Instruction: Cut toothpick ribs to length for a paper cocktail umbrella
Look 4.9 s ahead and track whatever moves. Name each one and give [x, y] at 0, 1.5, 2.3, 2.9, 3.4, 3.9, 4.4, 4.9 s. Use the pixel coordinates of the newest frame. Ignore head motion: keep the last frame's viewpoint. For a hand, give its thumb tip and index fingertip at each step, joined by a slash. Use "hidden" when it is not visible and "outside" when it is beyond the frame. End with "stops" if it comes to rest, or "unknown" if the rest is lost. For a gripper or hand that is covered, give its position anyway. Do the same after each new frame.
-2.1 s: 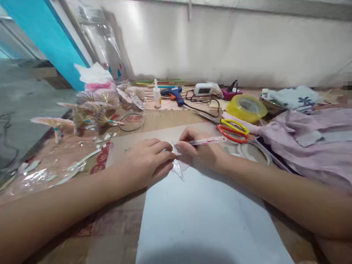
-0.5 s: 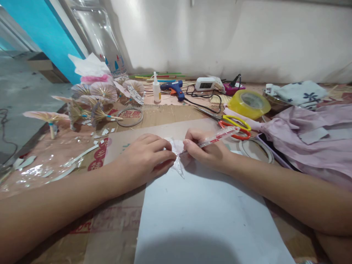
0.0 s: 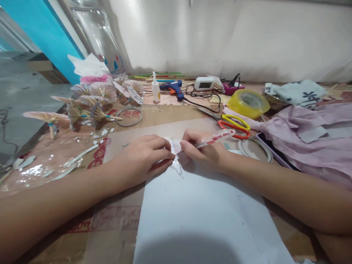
clear pen with red print: [209, 141] [207, 140] [207, 139] [202, 142] [204, 142] [204, 143] [210, 144] hidden
clear plastic triangle ruler: [175, 163] [176, 163] [175, 163] [175, 164] [175, 164] [175, 164] [166, 169] [139, 172]
left hand: [172, 160]/[174, 160] [172, 160]/[173, 160] [173, 159]/[174, 160] [172, 160]/[173, 160] [172, 160]/[174, 160] [172, 159]/[173, 160] [171, 162]/[164, 160] [155, 151]/[149, 150]
right hand: [180, 144]/[187, 151] [179, 147]/[190, 154] [179, 142]/[188, 150] [179, 150]/[193, 158] [178, 145]/[189, 154] [179, 149]/[191, 158] [179, 145]/[191, 154] [182, 139]/[179, 136]

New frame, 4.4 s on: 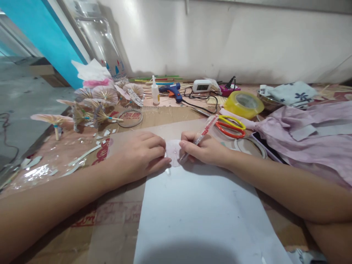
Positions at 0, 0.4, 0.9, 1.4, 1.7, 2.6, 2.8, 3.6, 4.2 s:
pink paper circle: [174, 153] [174, 153] [181, 154] [215, 94] [231, 86] hidden hidden [220, 103] hidden
clear pen with red print: [200, 138] hidden hidden [220, 127] [212, 135] [191, 142] stops
clear plastic triangle ruler: [166, 166] [141, 169] [130, 172] stops
scissors with red and yellow handles: [221, 123] [221, 123] [221, 123] [221, 123] [221, 123] [219, 118] [216, 114] [291, 59] [224, 113]
left hand: [170, 160]/[164, 158] [155, 150]/[149, 149] [179, 143]/[174, 144] [198, 94]/[190, 86] [211, 83]/[200, 98] [175, 20]/[179, 48] [186, 33]/[190, 57] [213, 106]/[207, 105] [190, 68]/[186, 80]
right hand: [177, 144]/[189, 152] [180, 137]/[178, 135] [192, 121]/[191, 117] [186, 133]/[181, 132] [186, 132]/[183, 127] [226, 124]/[210, 111] [221, 120]/[215, 112] [227, 96]/[233, 77] [232, 139]/[198, 126]

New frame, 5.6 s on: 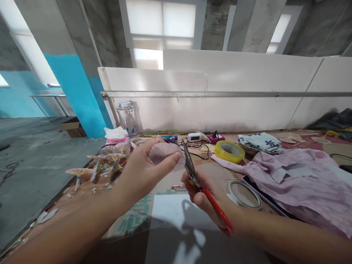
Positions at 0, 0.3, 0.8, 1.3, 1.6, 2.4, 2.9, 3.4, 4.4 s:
scissors with red and yellow handles: [194, 180] [195, 179] [195, 179] [195, 180] [196, 180] [200, 175] [193, 181] stops
left hand: [178, 153]/[170, 156] [178, 153]/[172, 156] [178, 155]/[173, 159] [178, 154]/[172, 161] [179, 155]/[172, 159] [181, 151]/[181, 154] [172, 156]/[170, 162] stops
right hand: [194, 199]/[183, 185] [194, 198]/[184, 184] [194, 196]/[183, 185] [194, 197]/[183, 186] [195, 197]/[185, 187] [204, 191]/[186, 180] [195, 197]/[181, 184] [189, 197]/[183, 187] [192, 194]/[184, 189]

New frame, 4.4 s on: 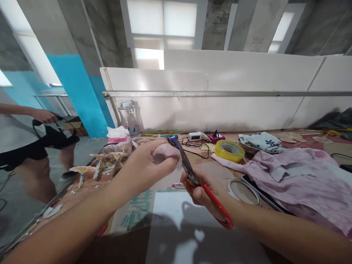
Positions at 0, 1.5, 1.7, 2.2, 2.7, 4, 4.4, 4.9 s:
left hand: [172, 156]/[172, 162] [175, 153]/[173, 158] [175, 154]/[173, 159] [179, 152]/[174, 163] [177, 155]/[169, 167] [178, 154]/[171, 167] [180, 149]/[176, 157] [178, 149]/[168, 156]
right hand: [191, 191]/[184, 187] [199, 195]/[183, 180] [196, 194]/[183, 183] [197, 193]/[183, 182] [190, 194]/[184, 185] [194, 195]/[184, 186] [198, 192]/[182, 179] [197, 195]/[182, 183]

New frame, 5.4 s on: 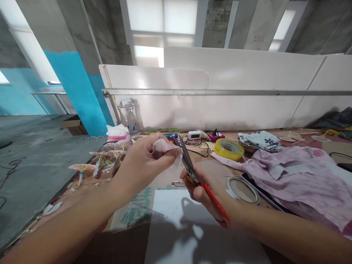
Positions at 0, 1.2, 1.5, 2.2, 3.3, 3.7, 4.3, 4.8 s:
pink paper circle: [167, 150] [167, 150] [167, 149] [166, 150] [172, 178] [172, 187] [171, 203] [170, 203]
scissors with red and yellow handles: [193, 175] [193, 175] [193, 175] [193, 175] [200, 163] [204, 164] stops
smartphone in lilac case: [262, 191] [262, 191] [262, 191] [262, 191] hidden hidden [273, 198] [262, 201]
left hand: [177, 148]/[167, 156] [177, 150]/[167, 156] [178, 149]/[169, 156] [177, 149]/[170, 154] [174, 166]/[175, 174] unknown
right hand: [195, 191]/[182, 182] [193, 191]/[182, 181] [195, 191]/[183, 183] [195, 192]/[183, 183] [203, 165]/[196, 159] [194, 175]/[191, 171] [271, 207]/[268, 185] [252, 201]/[255, 178]

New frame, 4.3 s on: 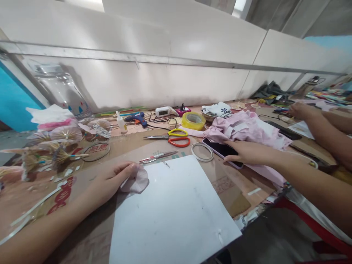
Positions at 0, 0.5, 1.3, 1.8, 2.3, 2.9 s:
smartphone in lilac case: [223, 153] [216, 156] [213, 156] stops
left hand: [142, 164]/[143, 172] [143, 165]/[143, 173] [142, 165]/[142, 174] [141, 166]/[141, 175] [142, 165]/[141, 175] [130, 165]/[134, 165]
right hand: [222, 159]/[221, 145] [210, 158]/[213, 141] [227, 153]/[220, 159] [213, 156]/[207, 162] [197, 150]/[188, 145] [126, 176]/[124, 152]

